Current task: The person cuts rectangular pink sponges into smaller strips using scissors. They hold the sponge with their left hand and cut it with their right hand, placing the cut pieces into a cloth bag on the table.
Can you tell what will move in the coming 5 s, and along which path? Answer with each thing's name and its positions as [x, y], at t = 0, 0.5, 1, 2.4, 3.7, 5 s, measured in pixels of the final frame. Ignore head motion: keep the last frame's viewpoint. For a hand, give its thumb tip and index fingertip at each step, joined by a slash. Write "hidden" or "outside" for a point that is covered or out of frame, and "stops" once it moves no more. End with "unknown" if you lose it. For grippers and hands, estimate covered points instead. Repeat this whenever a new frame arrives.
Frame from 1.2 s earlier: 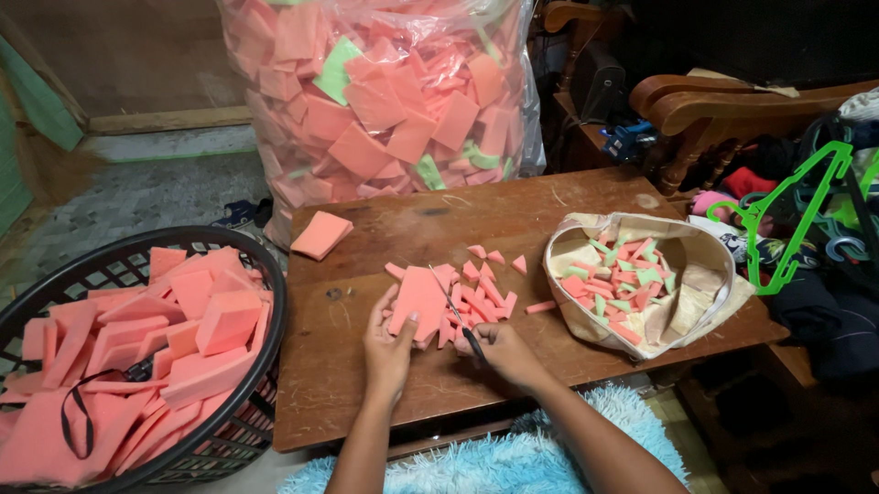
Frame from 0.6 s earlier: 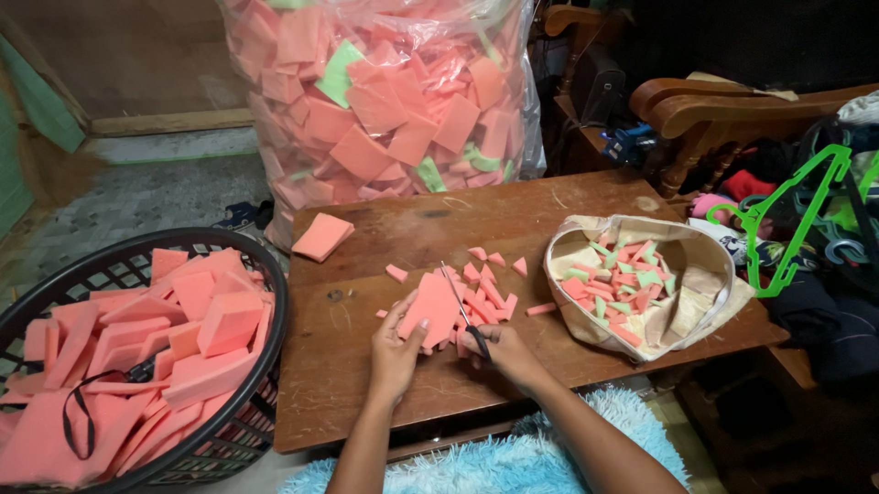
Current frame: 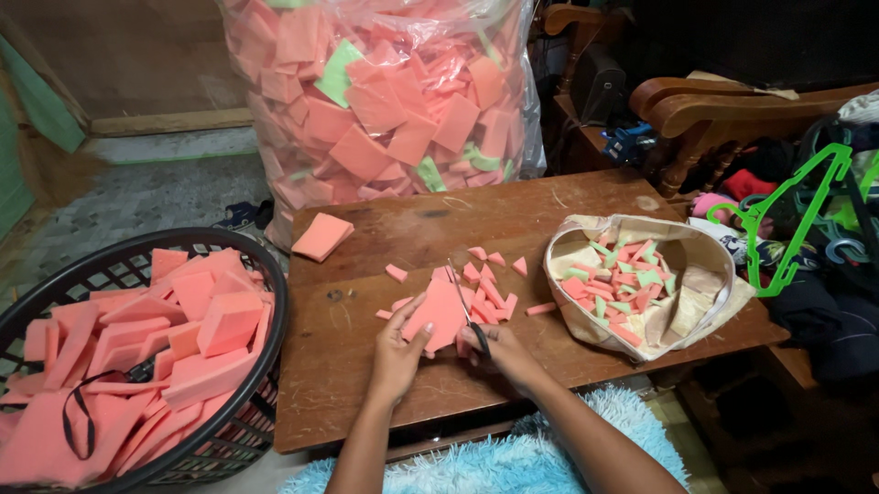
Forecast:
black-handled scissors: [468, 317] [475, 310] [469, 326] [459, 324] [456, 337] [458, 326]
rectangular pink sponge: [437, 313] [416, 306] [414, 304] [418, 310] [414, 305] [425, 309]
left hand: [432, 327]/[425, 297] [409, 317]/[401, 292] [412, 317]/[391, 296] [417, 318]/[400, 288] [414, 317]/[393, 300] [428, 320]/[413, 296]
right hand: [465, 332]/[466, 353] [472, 324]/[472, 348] [466, 348]/[468, 355] [457, 344]/[472, 359] [450, 354]/[456, 361] [452, 347]/[463, 359]

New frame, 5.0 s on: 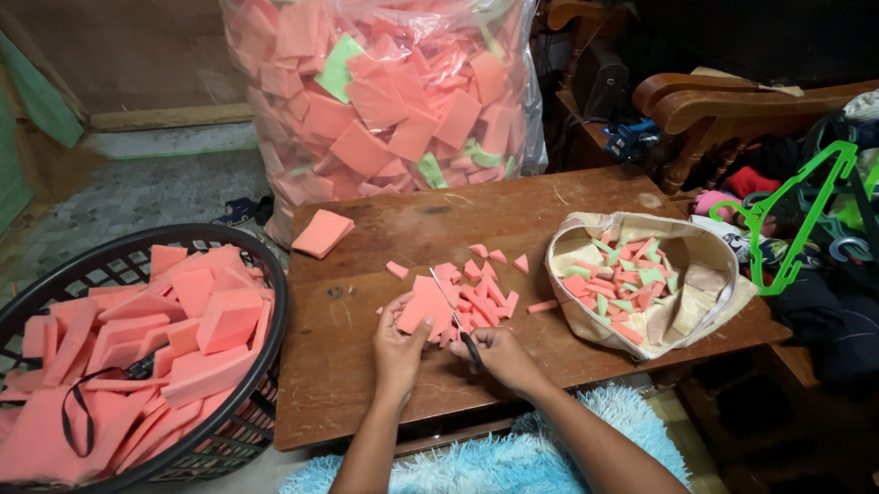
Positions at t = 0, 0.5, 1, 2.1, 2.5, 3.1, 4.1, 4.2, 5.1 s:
black-handled scissors: [460, 325] [465, 321] [474, 315] [458, 328] [459, 328] [462, 325] [475, 314] [474, 316] [457, 336]
rectangular pink sponge: [427, 307] [437, 313] [410, 299] [417, 305] [425, 309] [432, 312] [435, 311] [420, 303] [415, 302]
left hand: [429, 319]/[415, 294] [438, 324]/[426, 297] [416, 317]/[382, 289] [418, 316]/[393, 280] [425, 321]/[403, 279] [430, 324]/[410, 282] [424, 324]/[415, 294] [408, 316]/[399, 294] [410, 314]/[398, 294]
right hand: [454, 346]/[464, 359] [460, 338]/[463, 351] [468, 331]/[467, 343] [457, 352]/[473, 362] [459, 350]/[469, 361] [461, 346]/[467, 357] [473, 326]/[470, 351] [473, 329]/[469, 350] [454, 356]/[474, 368]

